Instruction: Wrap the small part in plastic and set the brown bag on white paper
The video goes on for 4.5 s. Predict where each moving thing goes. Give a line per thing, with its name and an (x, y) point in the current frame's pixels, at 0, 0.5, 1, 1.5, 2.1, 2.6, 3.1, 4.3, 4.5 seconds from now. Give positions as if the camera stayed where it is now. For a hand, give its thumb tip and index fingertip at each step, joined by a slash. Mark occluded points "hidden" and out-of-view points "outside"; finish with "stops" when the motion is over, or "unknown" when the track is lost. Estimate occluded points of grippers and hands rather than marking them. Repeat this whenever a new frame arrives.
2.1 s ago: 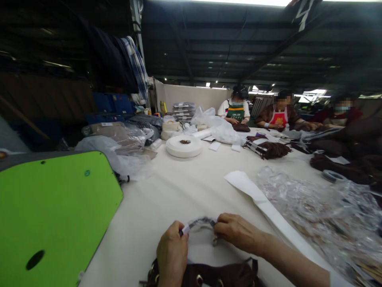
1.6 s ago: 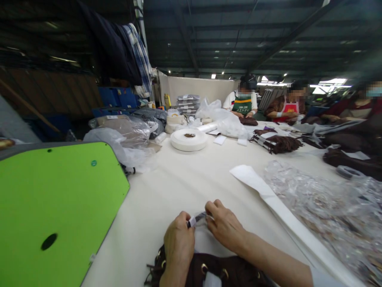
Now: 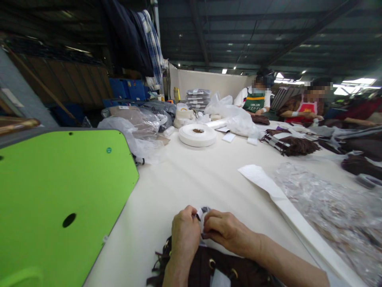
small plastic-wrapped strap end: (204, 214) (201, 212) (204, 213) (203, 214) (205, 223) (205, 223) (204, 219) (177, 202) (176, 202)
left hand: (192, 218)/(199, 215) (191, 216)/(199, 215) (196, 222)/(197, 215) (196, 225)/(199, 207) (199, 234)/(205, 217) (199, 224)/(204, 219) (201, 223)/(207, 207) (184, 203)/(179, 193) (185, 205)/(179, 195)
right hand: (206, 233)/(205, 238) (201, 221)/(202, 224) (207, 222)/(198, 217) (205, 229)/(197, 210) (208, 237)/(205, 217) (205, 234)/(205, 218) (206, 226)/(205, 212) (181, 213)/(190, 199) (181, 211)/(189, 201)

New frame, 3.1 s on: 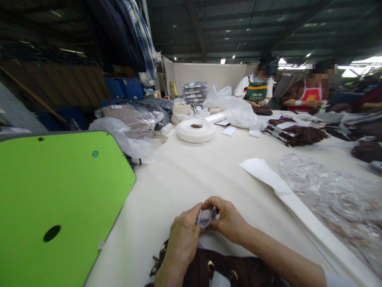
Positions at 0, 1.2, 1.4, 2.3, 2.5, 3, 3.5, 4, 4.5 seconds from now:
small plastic-wrapped strap end: (206, 217) (174, 201) (174, 201) (177, 203) stops
left hand: (200, 224)/(206, 207) (177, 208)/(173, 196) (178, 210)/(174, 197) (182, 211)/(176, 198) (182, 213)/(176, 198) (181, 213)/(174, 199) stops
right hand: (205, 228)/(203, 213) (175, 218)/(185, 201) (174, 216)/(184, 204) (178, 218)/(187, 205) stops

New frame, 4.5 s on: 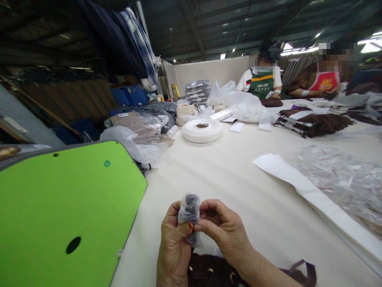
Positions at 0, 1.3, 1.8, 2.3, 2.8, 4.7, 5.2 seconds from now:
small plastic-wrapped strap end: (190, 210) (215, 213) (217, 224) (215, 224) (220, 225) (237, 224) (237, 224)
left hand: (195, 221)/(185, 205) (214, 226)/(210, 208) (212, 233)/(214, 214) (218, 225)/(213, 215) (253, 252)/(238, 236) unknown
right hand: (194, 224)/(199, 212) (221, 202)/(212, 199) (217, 224)/(213, 219) (262, 229)/(250, 215) outside outside unknown

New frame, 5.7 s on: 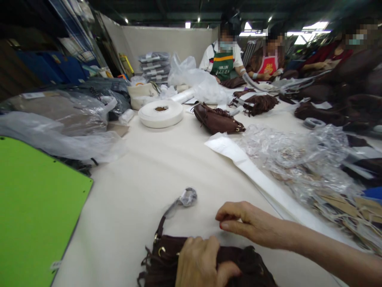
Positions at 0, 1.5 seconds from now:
brown fringed bag: (206, 263) outside
left hand: (230, 259)/(217, 256) outside
right hand: (222, 229)/(216, 226) outside

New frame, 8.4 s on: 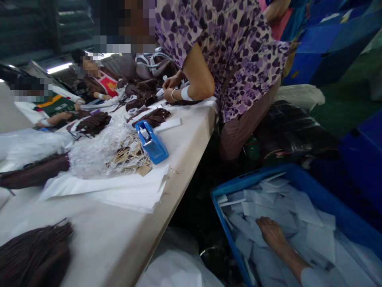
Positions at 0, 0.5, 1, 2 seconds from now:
brown fringed bag: (33, 257) outside outside outside
white paper sheet: (275, 219) (150, 227) outside outside
right hand: (266, 228)/(254, 224) (148, 221)/(161, 203) outside outside

